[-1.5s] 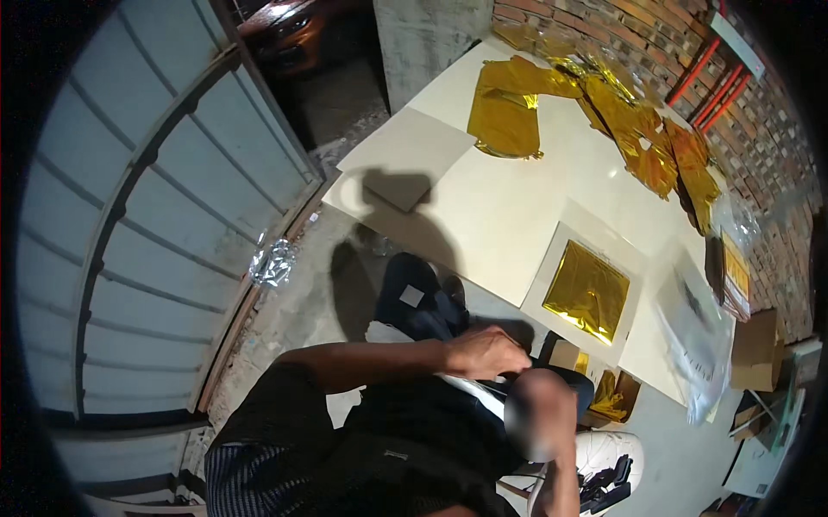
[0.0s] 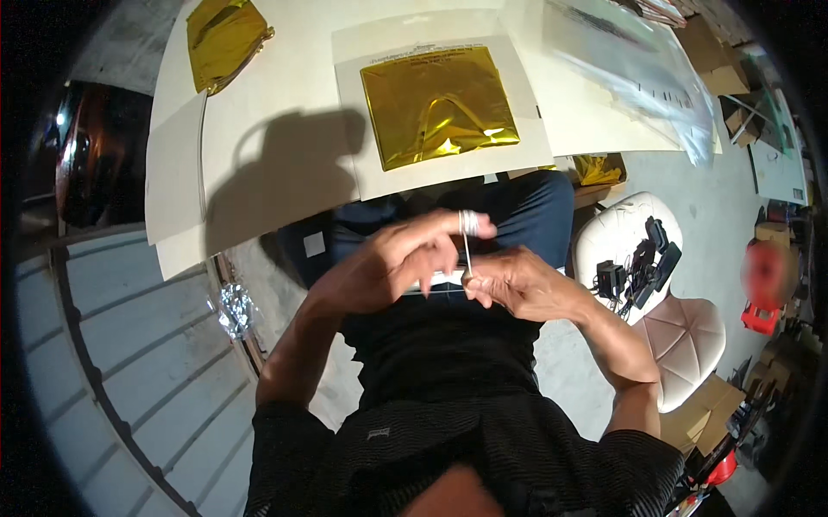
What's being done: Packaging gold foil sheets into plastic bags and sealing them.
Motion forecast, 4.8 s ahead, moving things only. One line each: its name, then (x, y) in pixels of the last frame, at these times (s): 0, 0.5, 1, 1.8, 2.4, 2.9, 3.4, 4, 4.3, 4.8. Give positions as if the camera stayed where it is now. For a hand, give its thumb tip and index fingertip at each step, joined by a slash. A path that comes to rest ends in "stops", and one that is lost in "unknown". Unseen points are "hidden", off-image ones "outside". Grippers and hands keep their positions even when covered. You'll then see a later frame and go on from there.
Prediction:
white ribbon string: (467, 230) (486, 248) (480, 253) (489, 232) (479, 251) (470, 266) (484, 271) (482, 263) (483, 256) (476, 237)
left hand: (449, 255)/(485, 230) (463, 267)/(495, 262) (459, 264)/(487, 255) (474, 252)/(497, 237) (482, 257)/(489, 264) (474, 266)/(476, 282) (482, 274)/(480, 285) (478, 270)/(480, 264) (488, 269)/(487, 247) (469, 234)/(473, 228)
right hand: (473, 281)/(476, 292) (512, 215)/(503, 231) (521, 215)/(511, 230) (491, 239)/(491, 259) (505, 222)/(509, 222) (489, 264)/(481, 251) (488, 263)/(485, 262) (487, 264)/(481, 255) (493, 254)/(491, 248) (515, 242)/(512, 210)

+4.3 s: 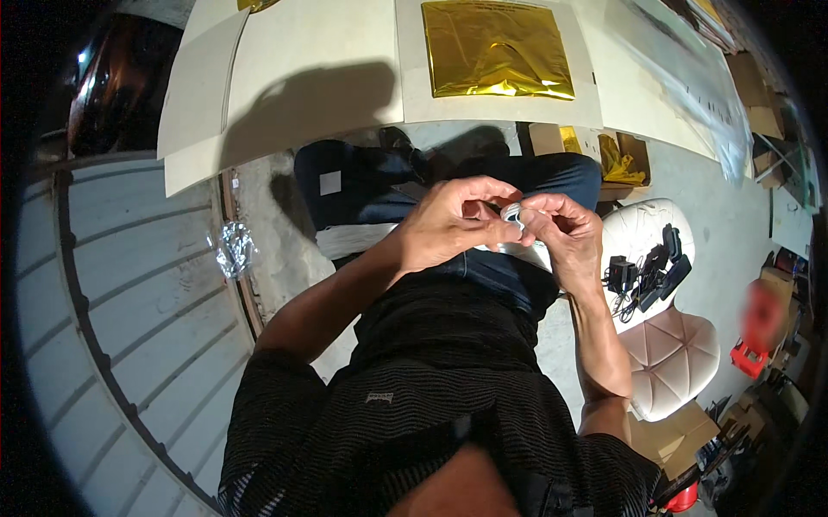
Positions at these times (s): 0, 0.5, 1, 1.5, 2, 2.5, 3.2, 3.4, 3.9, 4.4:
white ribbon string: (512, 215) (507, 195) (514, 196) (523, 201) (552, 139) (532, 129) (534, 111) (527, 106) (526, 92) hidden
clear bag with gold foil and backing card: (495, 49) (495, 49) (495, 49) (495, 49) (495, 49) (498, 40) (503, 38) stops
left hand: (518, 226)/(517, 207) (501, 190)/(504, 187) (506, 197)/(510, 189) (507, 203)/(509, 194) (484, 99)/(511, 50) (457, 87)/(508, 51) (486, 84)/(518, 47) (484, 78)/(515, 48) (488, 65)/(496, 54) (477, 72)/(507, 47)
right hand: (523, 215)/(521, 209) (548, 206)/(550, 174) (523, 203)/(524, 184) (535, 196)/(523, 194) (570, 139)/(557, 139) (555, 130)/(541, 126) (545, 111)/(558, 124) (546, 109)/(563, 121) (533, 131)/(531, 98) (524, 107)/(524, 91)

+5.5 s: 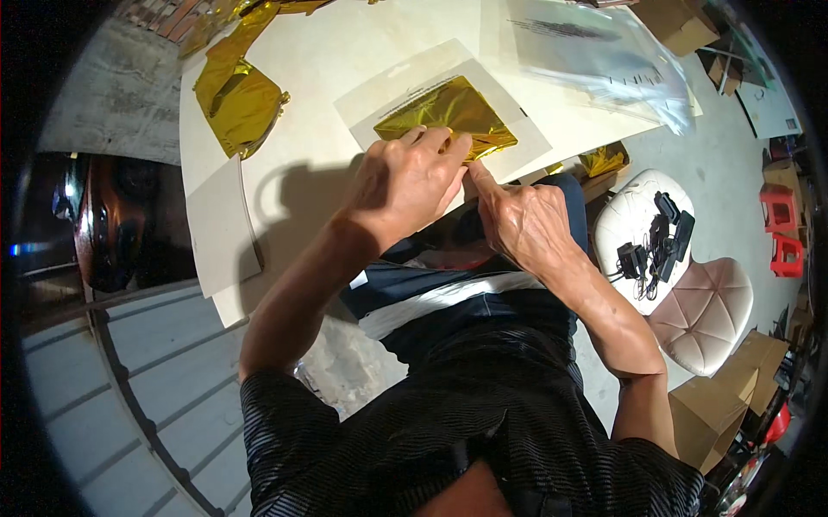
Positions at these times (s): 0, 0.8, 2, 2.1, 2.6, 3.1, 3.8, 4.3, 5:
clear bag with gold foil and backing card: (446, 121) (442, 128) (441, 135) (446, 136) (447, 135) (452, 159) (462, 177) (466, 175) (458, 184)
left hand: (452, 164)/(460, 139) (473, 229)/(464, 143) (370, 83)/(362, 66) (374, 80)/(370, 71) (391, 90)/(397, 63) (397, 118)/(411, 83) (341, 249)/(338, 237) (447, 250)/(436, 231) (466, 271)/(465, 264)
right hand: (496, 199)/(475, 158) (490, 205)/(486, 157) (500, 180)/(488, 196) (498, 182)/(488, 197) (500, 192)/(485, 197) (496, 210)/(488, 224) (489, 209)/(480, 207) (492, 212)/(483, 211) (496, 222)/(483, 228)

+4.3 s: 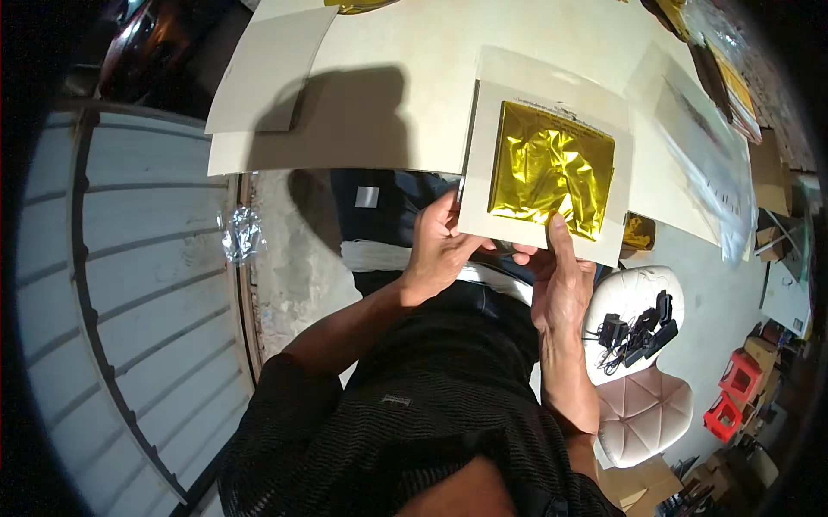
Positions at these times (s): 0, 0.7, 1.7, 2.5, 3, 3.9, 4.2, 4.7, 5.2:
clear bag with gold foil and backing card: (551, 168) (538, 171) (532, 171) (528, 178) (518, 177) (530, 182) (536, 180) (541, 172) (543, 168)
left hand: (492, 223)/(493, 199) (494, 253)/(497, 246) (489, 221)/(504, 214) (514, 250)/(529, 251) (511, 243)/(529, 247) (510, 239)/(514, 229) (513, 238)/(516, 229) (508, 247)/(517, 245) (504, 235)/(508, 237)
right hand: (560, 216)/(547, 210) (557, 228)/(539, 225) (551, 236)/(547, 227) (533, 249)/(544, 230) (534, 257)/(528, 254) (544, 251)/(532, 247) (548, 247)/(535, 248) (548, 259)/(535, 256) (552, 255)/(541, 252)

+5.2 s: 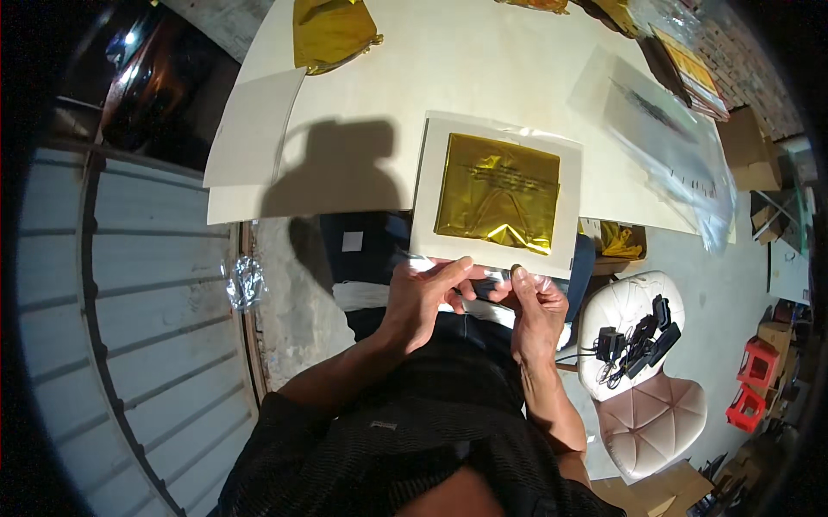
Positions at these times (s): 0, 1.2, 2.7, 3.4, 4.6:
clear bag with gold foil and backing card: (498, 193) (504, 187) (492, 139) (489, 148) (491, 139)
left hand: (467, 261)/(473, 262) (462, 319)/(457, 328) (445, 149)/(431, 88) (441, 150)/(428, 103) (522, 180)/(538, 134)
right hand: (519, 273)/(509, 273) (520, 252)/(510, 253) (665, 18)/(665, 16) (647, 18)/(648, 16) (588, 237)/(588, 229)

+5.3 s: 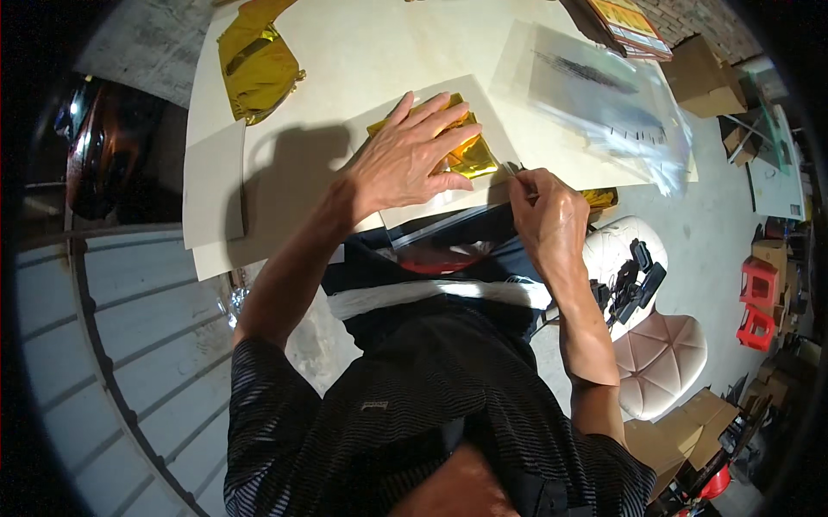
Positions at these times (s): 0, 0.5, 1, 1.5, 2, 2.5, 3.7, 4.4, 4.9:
clear bag with gold foil and backing card: (432, 145) (434, 145) (431, 142) (431, 153) (433, 150) (431, 151) hidden (429, 120) (434, 124)
thin clear plastic straw: (514, 174) (515, 211) (507, 205) (508, 160) (501, 176) hidden hidden hidden hidden
adhesive liner strip: hidden hidden hidden hidden hidden hidden (512, 180) (451, 314) hidden
left hand: (467, 191)/(478, 126) (469, 193)/(496, 144) (465, 181)/(493, 139) (461, 155)/(484, 122) (462, 155)/(492, 133) (454, 149)/(493, 136) unknown
right hand: (518, 181)/(525, 178) (531, 231)/(536, 229) (524, 224)/(528, 222) (523, 186)/(531, 186) (522, 195)/(527, 187) (524, 185)/(525, 177) (520, 181)/(526, 174) (491, 326)/(488, 320) (538, 226)/(525, 203)

